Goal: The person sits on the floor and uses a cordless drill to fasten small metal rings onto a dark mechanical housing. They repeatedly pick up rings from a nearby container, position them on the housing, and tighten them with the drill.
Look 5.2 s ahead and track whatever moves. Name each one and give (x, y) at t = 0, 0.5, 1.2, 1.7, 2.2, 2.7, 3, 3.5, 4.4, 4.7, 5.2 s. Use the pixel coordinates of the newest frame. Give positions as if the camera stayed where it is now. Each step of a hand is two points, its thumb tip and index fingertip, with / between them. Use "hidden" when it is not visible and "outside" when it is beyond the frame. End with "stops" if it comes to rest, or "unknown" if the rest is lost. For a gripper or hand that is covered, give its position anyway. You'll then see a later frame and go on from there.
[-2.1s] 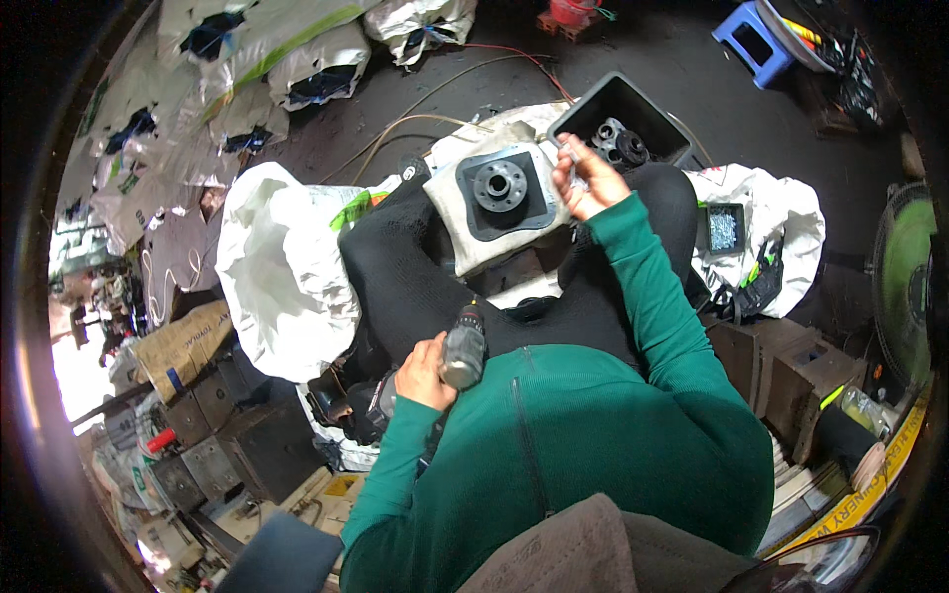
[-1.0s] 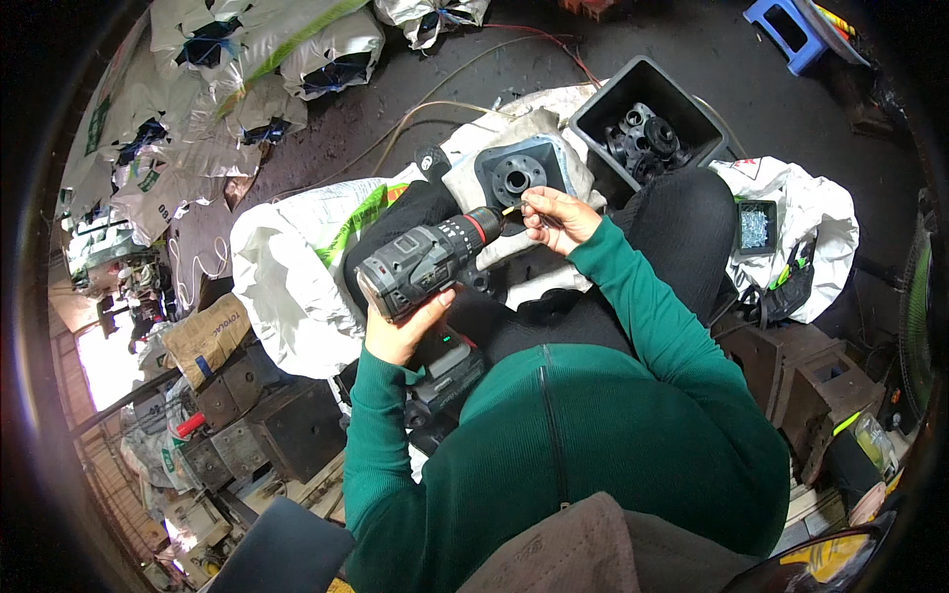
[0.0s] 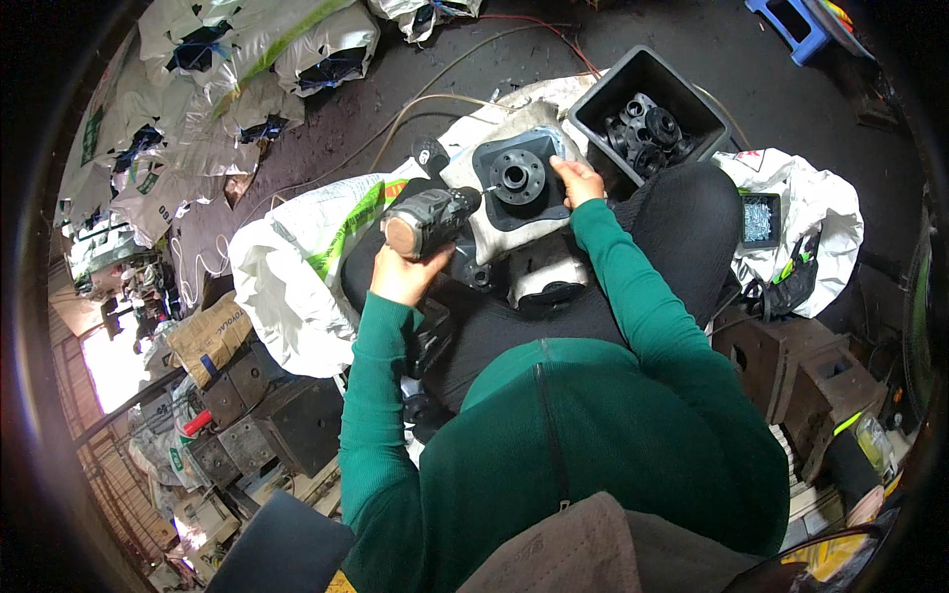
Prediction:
grey cordless drill: (429, 222) (439, 202) (432, 180) (438, 169) (452, 171) (439, 223) (462, 265) (470, 270) (451, 241) (459, 178) (457, 181)
left hand: (450, 252)/(433, 225) (455, 234)/(440, 207) (452, 209)/(441, 191) (452, 200)/(442, 175) (463, 201)/(457, 176) (462, 259)/(448, 223) (482, 304)/(469, 267) (488, 303)/(476, 264) (467, 271)/(458, 226) (476, 211)/(459, 179) (474, 212)/(460, 186)
right hand: (551, 162)/(554, 168) (526, 171)/(530, 183) (519, 177)/(524, 187) (518, 191)/(529, 206) (521, 201)/(535, 217) (544, 199)/(540, 199) (551, 204)/(540, 188) (540, 202)/(532, 189) (550, 187)/(539, 187) (540, 158)/(542, 161) (535, 150)/(535, 162)

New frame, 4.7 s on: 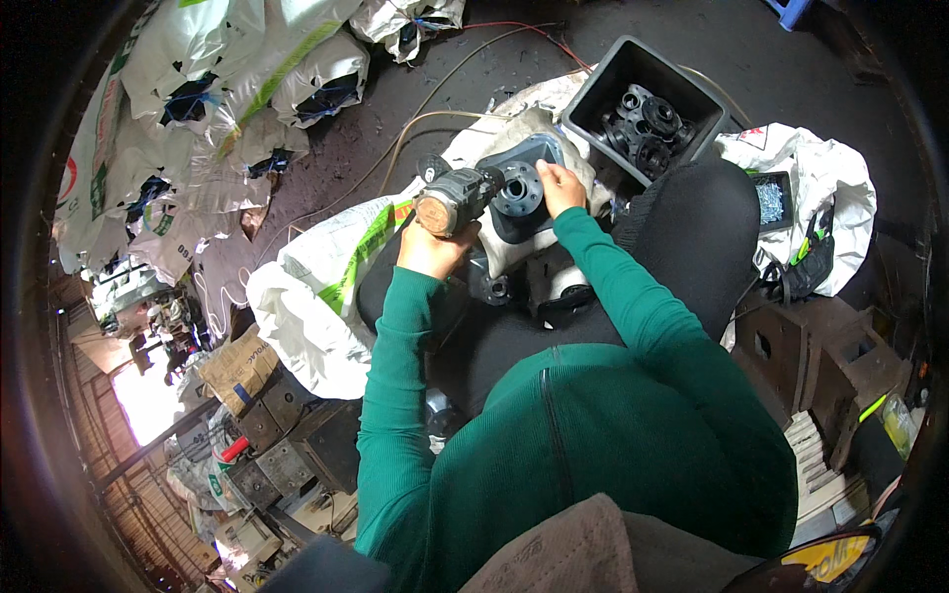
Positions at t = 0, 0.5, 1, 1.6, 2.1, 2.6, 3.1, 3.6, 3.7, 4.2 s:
grey cordless drill: (454, 200) (453, 203) (463, 195) (448, 201) (423, 226) (418, 230) (386, 235) (379, 232) (383, 227) (392, 236)
left hand: (474, 231)/(454, 201) (473, 233)/(457, 208) (478, 226)/(461, 198) (466, 233)/(450, 207) (449, 251)/(433, 228) (443, 252)/(428, 231) (417, 261)/(400, 238) (406, 253)/(393, 236) (410, 249)/(397, 235) (419, 257)/(400, 237)
right hand: (538, 166)/(541, 169) (531, 158)/(534, 170) (536, 166)/(536, 172) (538, 167)/(544, 181) (538, 166)/(536, 164) (537, 165)/(535, 165) (527, 165)/(534, 174) (524, 173)/(532, 188) stops

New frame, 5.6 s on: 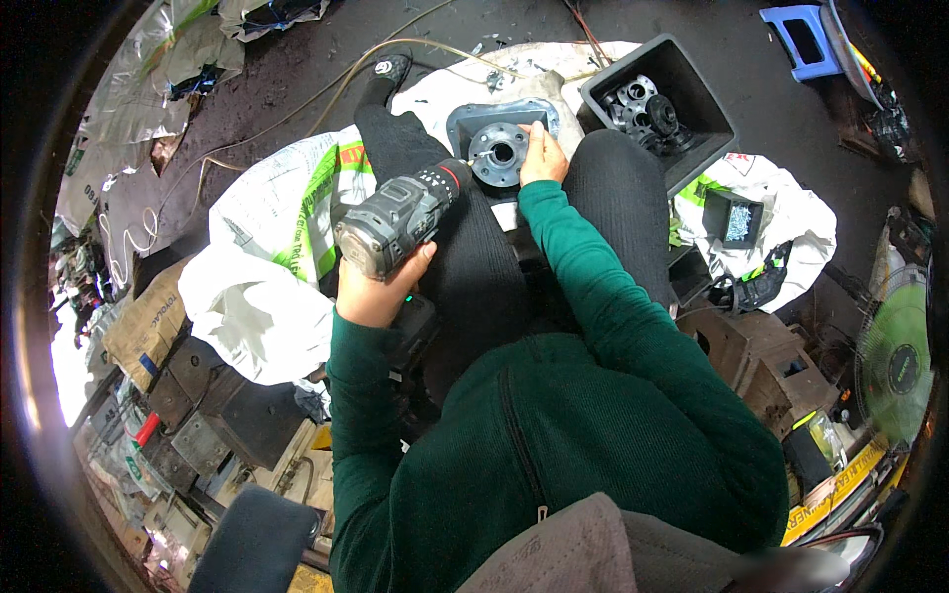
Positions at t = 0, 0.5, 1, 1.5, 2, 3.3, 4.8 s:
grey cordless drill: (397, 219) (404, 204) (439, 162) (465, 142) (472, 146) (452, 291) (436, 271)
dark horn-shaped housing with round flange: (500, 148) (498, 145) (500, 141) (503, 134) (504, 127) (502, 143) (502, 143)
left hand: (430, 251)/(407, 220) (435, 240)/(415, 205) (459, 204)/(440, 161) (476, 178)/(463, 140) (474, 176)/(465, 140) (471, 313)/(470, 283) (441, 292)/(449, 248)
right hand: (537, 126)/(526, 131) (528, 120)/(520, 129) (527, 122)/(524, 141) (525, 124)/(523, 145) (523, 127)/(522, 147) (528, 189)/(523, 158) (514, 184)/(510, 162)

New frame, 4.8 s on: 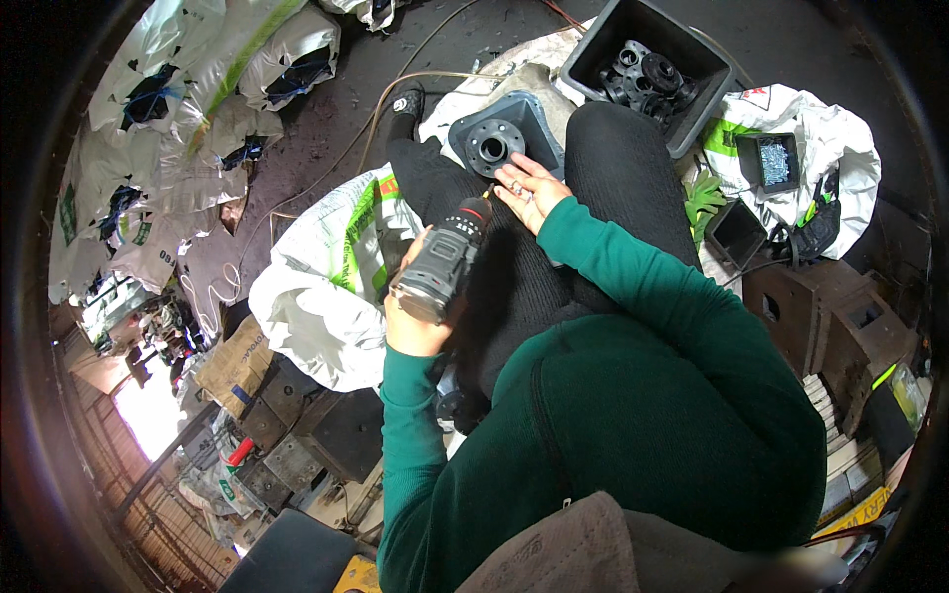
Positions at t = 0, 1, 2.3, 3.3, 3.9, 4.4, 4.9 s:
grey cordless drill: (442, 264) (423, 249) (436, 205) (432, 218) (462, 281) (493, 276) (454, 200)
handful of small screws: (522, 191) (521, 194) hidden hidden (537, 205) (533, 201) hidden
left hand: (452, 282)/(446, 242) (450, 281)/(433, 248) (452, 233)/(438, 208) (463, 256)/(449, 224) (487, 310)/(470, 277) (496, 301)/(489, 253) (473, 229)/(459, 197)
right hand: (518, 177)/(513, 158) (504, 174)/(493, 171) (522, 162)/(523, 163) (520, 159)/(516, 170) (535, 189)/(515, 168) (534, 186)/(516, 168) (512, 172)/(513, 172)

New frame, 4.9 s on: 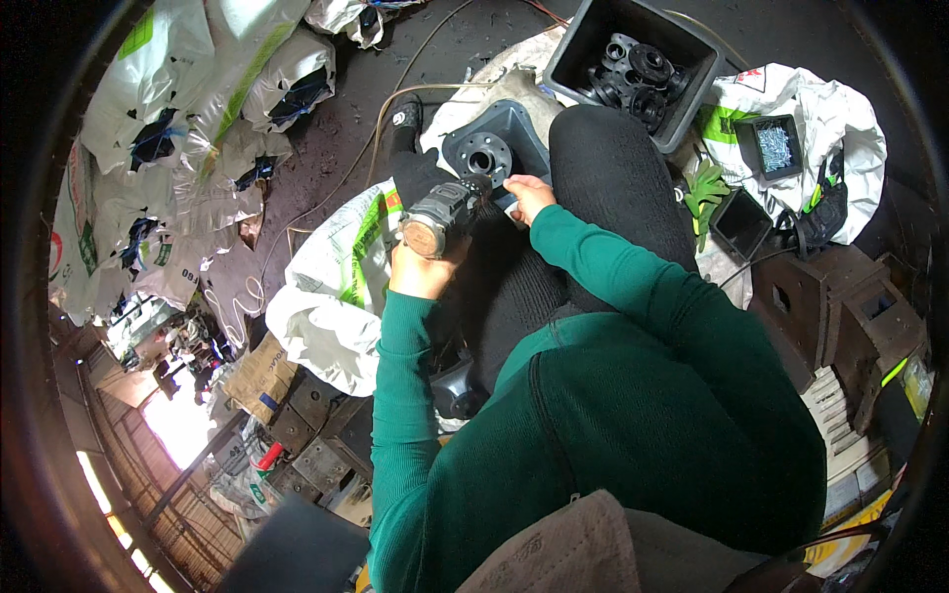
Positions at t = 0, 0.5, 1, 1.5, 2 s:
grey cordless drill: (442, 218) (455, 202) (456, 194) (514, 329) (529, 347)
dark horn-shaped housing with round flange: (486, 153) (488, 155) (490, 156) (502, 139) (363, 380)
left hand: (462, 243)/(447, 214) (467, 228)/(449, 208) (470, 220)/(458, 196) (500, 358)/(491, 311) (540, 355)/(533, 326)
right hand: (505, 180)/(508, 180) (493, 182)/(497, 185) (489, 188)/(493, 188) (495, 161)/(512, 173) (421, 383)/(406, 376)

